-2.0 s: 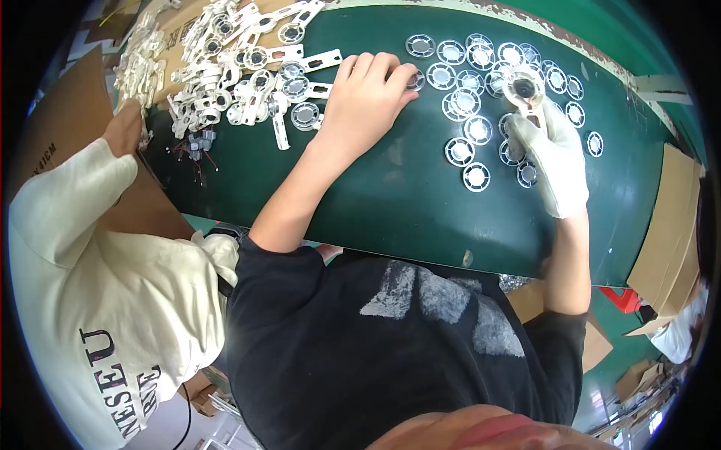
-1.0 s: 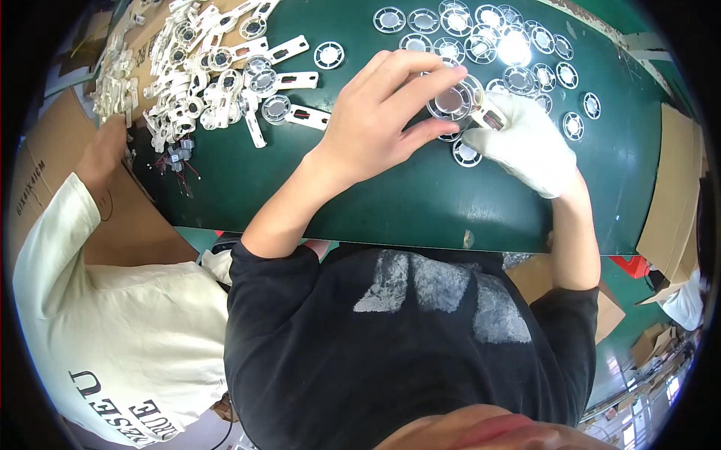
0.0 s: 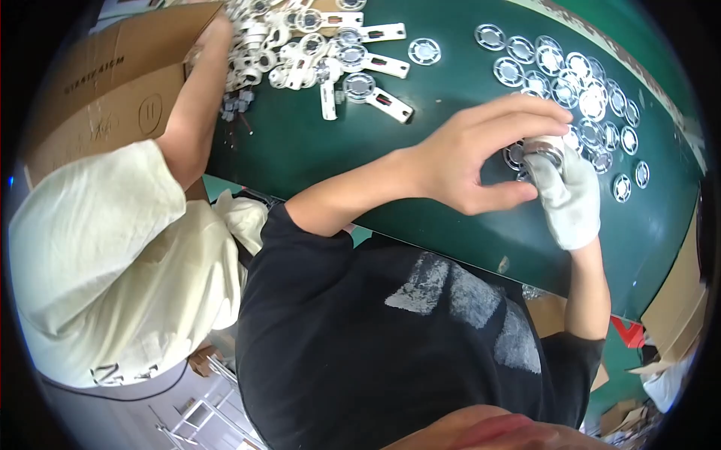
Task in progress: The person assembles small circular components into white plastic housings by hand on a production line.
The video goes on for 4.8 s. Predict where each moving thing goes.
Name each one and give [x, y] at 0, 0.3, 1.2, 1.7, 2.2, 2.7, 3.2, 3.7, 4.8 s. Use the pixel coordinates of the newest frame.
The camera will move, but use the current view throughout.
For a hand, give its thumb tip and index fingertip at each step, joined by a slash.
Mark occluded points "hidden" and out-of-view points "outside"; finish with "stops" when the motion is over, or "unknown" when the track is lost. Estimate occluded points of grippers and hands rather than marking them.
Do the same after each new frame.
white plastic housing: [545, 148] [539, 165] [464, 135] stops
round silver cover: [543, 152] [519, 139] [451, 112] stops
white plastic housing: hidden hidden hidden hidden hidden [296, 24] [367, 3] [575, 108] [590, 131]
round silver cover: [424, 51] [424, 51] [424, 51] [424, 51] [424, 51] [424, 51] [424, 51] hidden [577, 113]
white housing with silver cover: [376, 97] [376, 97] [376, 97] [393, 110] [411, 114] stops
left hand: [540, 189]/[565, 135] [543, 181]/[558, 156] [386, 50]/[379, 19] [388, 56]/[403, 41] [426, 60]/[422, 46] [319, 37]/[304, 16] [373, 18]/outside [473, 83]/[442, 58] [551, 117]/[580, 90]
right hand: [525, 163]/[521, 153] [520, 170]/[522, 151] [511, 151]/[511, 131] [500, 143]/[498, 122] [502, 142]/[500, 122] [521, 141]/[522, 123] [531, 139]/[544, 103] [551, 112]/[564, 98] [550, 129]/[560, 110]

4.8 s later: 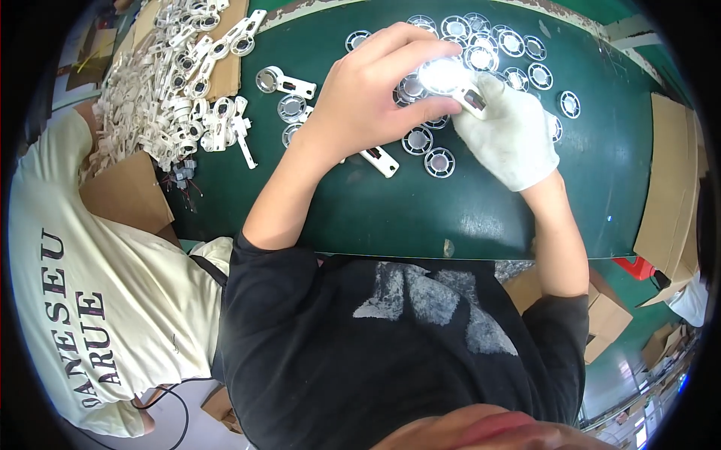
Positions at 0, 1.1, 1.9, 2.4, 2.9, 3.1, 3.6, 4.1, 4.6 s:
white plastic housing: [456, 85] [489, 110] [470, 114] [314, 67] [306, 61] stops
round silver cover: [442, 75] hidden hidden [304, 64] [302, 56] stops
white plastic housing: hidden hidden hidden [253, 36] [254, 29] [257, 30] [433, 73] [453, 61] [448, 82]
round silver cover: [358, 42] [358, 42] [358, 42] [358, 42] [358, 42] [358, 42] [360, 38] [361, 33] [433, 72]
left hand: [442, 91]/[458, 50] [441, 117]/[449, 88] [384, 83]/[387, 67] [316, 49]/[310, 46] [262, 39]/[243, 39] [264, 41]/[243, 34] [403, 73]/[412, 20] [373, 48]/[372, 18] [431, 97]/[447, 48]
right hand: [451, 104]/[459, 80] [414, 120]/[412, 109] [404, 126]/[410, 107] [423, 105]/[420, 84] [428, 110]/[425, 92] [432, 106]/[427, 90] [441, 91]/[451, 57] [455, 77]/[468, 51] [449, 99]/[458, 67]

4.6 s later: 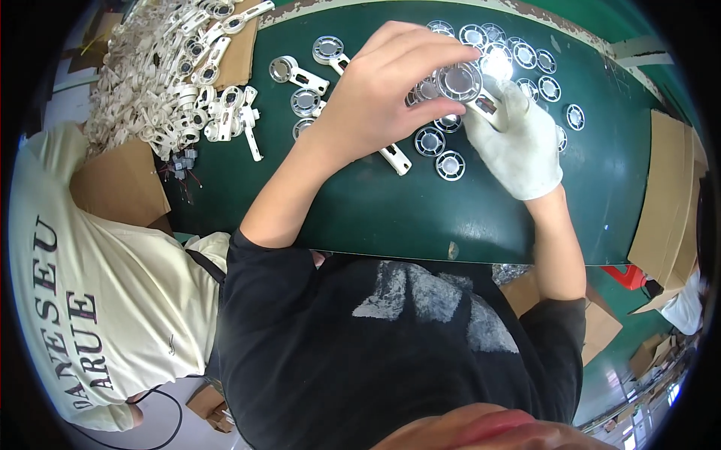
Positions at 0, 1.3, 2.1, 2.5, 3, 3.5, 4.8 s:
white plastic housing: [471, 92] [470, 115] [339, 70] stops
round silver cover: [458, 81] [461, 118] [332, 61] stops
white plastic housing: hidden hidden hidden [445, 65] [490, 69] [483, 103] [471, 106]
left hand: [451, 105]/[473, 58] [477, 126]/[496, 97] [266, 23]/[251, 18] [395, 68]/[409, 28] [432, 110]/[425, 75] [443, 103]/[480, 83] [454, 113]/[483, 66]
right hand: [466, 109]/[478, 77] [448, 131]/[447, 106] [450, 114]/[449, 91] [451, 103]/[462, 51] [476, 79]/[488, 68] [473, 109]/[479, 93] [471, 112]/[478, 102]

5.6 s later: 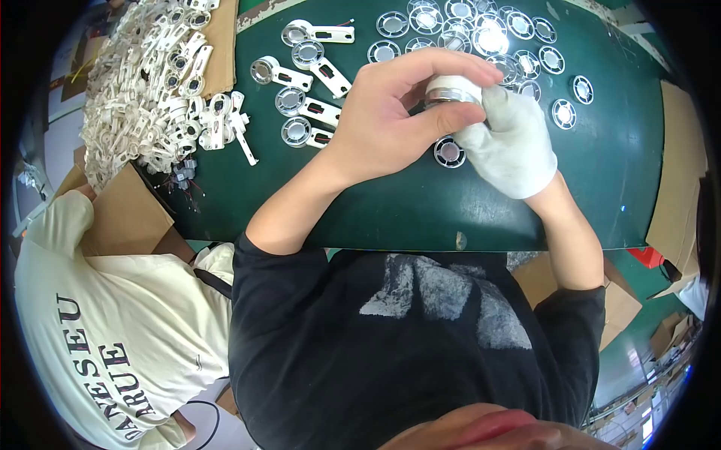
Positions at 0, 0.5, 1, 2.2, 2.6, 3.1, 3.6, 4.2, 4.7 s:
white plastic housing: [456, 90] [408, 60] [282, 35] stops
round silver cover: [453, 97] [342, 55] [271, 44] stops
white plastic housing: hidden hidden hidden [473, 39] [459, 45] [439, 81] [436, 96] [440, 90] [448, 84]
round silver cover: hidden hidden hidden [409, 84] [396, 59] [426, 76] [424, 92] [428, 84] [437, 78]
left hand: [473, 119]/[488, 70] [376, 25]/[378, 10] [226, 84]/[217, 88] [404, 99]/[414, 72] [399, 55]/[392, 51] [444, 80]/[440, 47] [438, 83]/[437, 74] [424, 110]/[443, 63] [427, 105]/[445, 54]
right hand: [436, 115]/[436, 98] [439, 109]/[436, 71] [434, 97]/[424, 67] [468, 59]/[481, 54] [463, 65]/[471, 56] [447, 95]/[452, 78] [446, 108]/[453, 102] [443, 110]/[451, 100] [446, 103]/[446, 89]

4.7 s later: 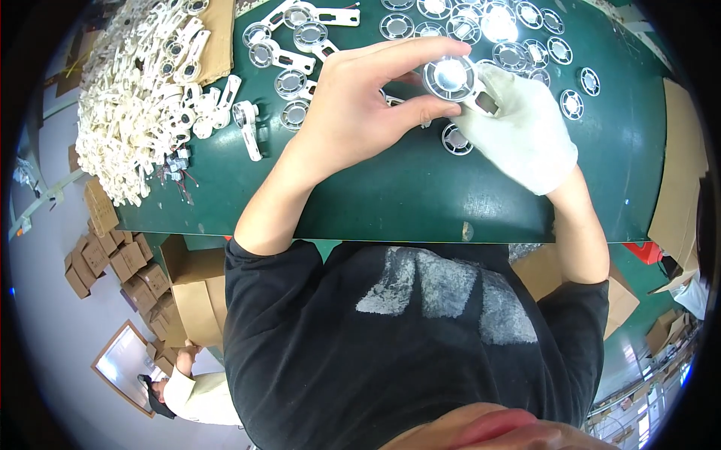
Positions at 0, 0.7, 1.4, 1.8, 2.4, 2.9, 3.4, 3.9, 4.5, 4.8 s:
white plastic housing: [464, 87] [455, 93] [296, 79] stops
round silver cover: [449, 77] [453, 102] hidden hidden hidden hidden hidden hidden hidden hidden
white plastic housing: [225, 105] [225, 105] [223, 103] [222, 103] [445, 112] [496, 31] [472, 77] [470, 80] [470, 92] [466, 104]
round silver cover: [433, 105] [433, 105] [433, 105] [433, 105] [442, 100] [447, 96] [458, 70] [454, 74] [468, 100] [426, 69]
left hand: [439, 105]/[460, 52] [466, 123]/[483, 72] [266, 34]/[267, 32] [232, 114]/[213, 101] [425, 71]/[434, 80] [440, 112]/[454, 90] [449, 97]/[464, 41] [452, 105]/[470, 51] [485, 134]/[498, 83] [472, 131]/[492, 106]
right hand: [459, 104]/[456, 87] [434, 127]/[426, 116] [464, 92]/[461, 65] [469, 92]/[460, 77] [455, 101]/[442, 61] [490, 48]/[510, 26] [476, 86]/[479, 66] [474, 92]/[474, 75] [454, 115]/[458, 105] [445, 123]/[453, 101]

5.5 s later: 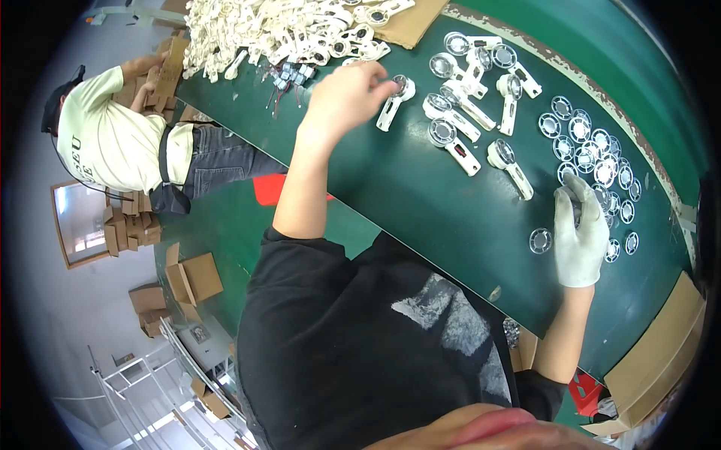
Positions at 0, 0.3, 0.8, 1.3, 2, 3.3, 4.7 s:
white plastic housing: [370, 54] [370, 54] [361, 63] [463, 133] [619, 207] [566, 214] [565, 206]
round silver cover: [541, 240] [541, 240] [541, 240] [541, 239] [541, 238] [563, 205] [553, 213]
white housing with silver cover: [394, 100] [407, 107] [424, 108] stops
left hand: [396, 87]/[383, 77] [427, 104]/[408, 84] [363, 69]/[352, 68] [435, 80]/[446, 122] [522, 252]/[549, 232] [539, 212]/[574, 190] [542, 235]/[578, 195]
right hand: [561, 195]/[570, 175] [557, 198]/[562, 179] [556, 198]/[562, 179] [537, 213]/[560, 175] [606, 184]/[616, 175] [558, 227]/[563, 205] [537, 215]/[533, 207]

